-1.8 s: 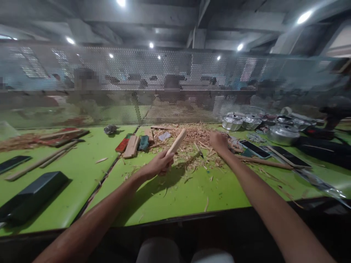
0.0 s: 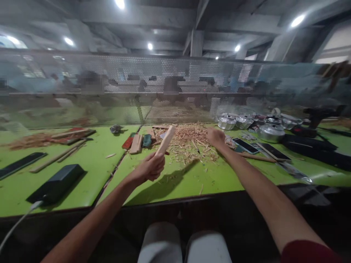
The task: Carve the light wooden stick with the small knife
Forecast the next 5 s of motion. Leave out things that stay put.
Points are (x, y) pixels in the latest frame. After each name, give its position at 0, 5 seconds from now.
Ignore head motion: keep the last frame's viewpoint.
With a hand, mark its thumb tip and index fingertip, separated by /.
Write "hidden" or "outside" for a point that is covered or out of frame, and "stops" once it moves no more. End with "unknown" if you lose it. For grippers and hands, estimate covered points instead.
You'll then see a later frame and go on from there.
light wooden stick: (164, 145) (158, 208)
left hand: (166, 153)/(167, 156) (167, 231)/(168, 221)
right hand: (209, 131)/(206, 132) (197, 152)/(196, 152)

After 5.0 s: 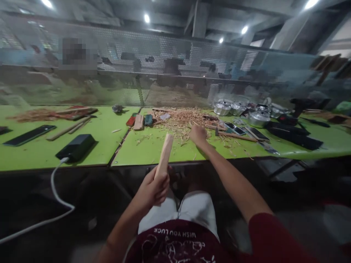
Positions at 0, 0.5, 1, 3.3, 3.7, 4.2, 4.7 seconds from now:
light wooden stick: (163, 162) (162, 155) (179, 163) (180, 170) (173, 162) (169, 162) (162, 154)
small carving knife: (190, 126) (168, 154) hidden hidden (175, 169) (174, 151) (173, 153)
left hand: (171, 173)/(170, 173) (173, 165)/(167, 166) (181, 174)/(183, 171) (180, 187)/(178, 186) (171, 178)/(170, 179) (171, 172)/(165, 175) (162, 170)/(158, 169)
right hand: (194, 131)/(193, 131) (173, 150)/(173, 152) unknown

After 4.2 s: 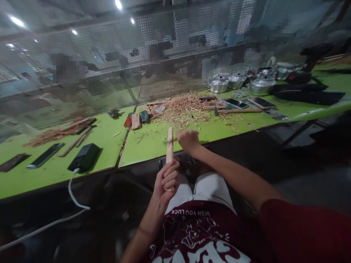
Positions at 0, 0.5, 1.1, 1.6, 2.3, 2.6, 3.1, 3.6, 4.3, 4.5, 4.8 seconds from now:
light wooden stick: (169, 151) (160, 145) (166, 147) (170, 150) (173, 148) (166, 148) (172, 147) (176, 152) (152, 106) (153, 102) (181, 113)
small carving knife: (175, 140) (175, 142) (174, 146) (189, 120) (176, 132) (183, 118) (180, 159) (179, 136) (178, 106) (178, 97) (196, 88)
left hand: (174, 160)/(168, 164) (163, 161)/(160, 160) (167, 163)/(167, 164) (172, 166)/(174, 167) (187, 157)/(177, 168) (183, 160)/(174, 170) (187, 163)/(177, 168) (189, 166)/(182, 168) (163, 110)/(162, 112) (168, 106)/(165, 107) (170, 113)/(173, 109)

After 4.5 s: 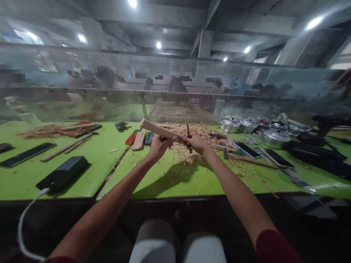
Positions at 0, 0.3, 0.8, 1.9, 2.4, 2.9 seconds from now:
light wooden stick: (162, 131) (187, 148) (182, 144) (170, 132) (171, 132) (167, 135)
small carving knife: (189, 133) (208, 128) (197, 134) (192, 135) (190, 137) (187, 139)
left hand: (176, 140)/(173, 139) (176, 147)/(181, 143) (188, 150)/(182, 153) (174, 141)/(170, 139) stops
right hand: (178, 136)/(183, 141) (196, 130)/(196, 130) (190, 134)/(192, 135) (188, 138)/(187, 139) (187, 139)/(186, 140) (186, 141)/(185, 140)

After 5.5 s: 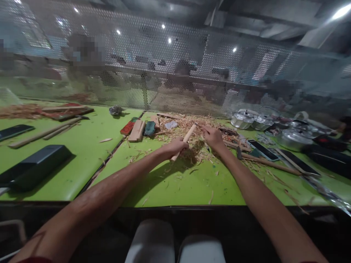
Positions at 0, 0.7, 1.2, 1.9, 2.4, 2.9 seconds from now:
light wooden stick: (184, 142) (172, 129) (177, 128) (176, 125) (168, 124) (178, 125)
small carving knife: (202, 128) (201, 133) (213, 124) (214, 127) (228, 125) hidden
left hand: (188, 150)/(186, 143) (179, 135)/(174, 133) (180, 138)/(175, 133) (179, 134)/(175, 132) (178, 126)/(170, 125) (183, 134)/(177, 137)
right hand: (201, 130)/(197, 130) (200, 134)/(197, 133) (212, 127)/(208, 121) (214, 131)/(214, 129) (222, 121)/(220, 123) unknown

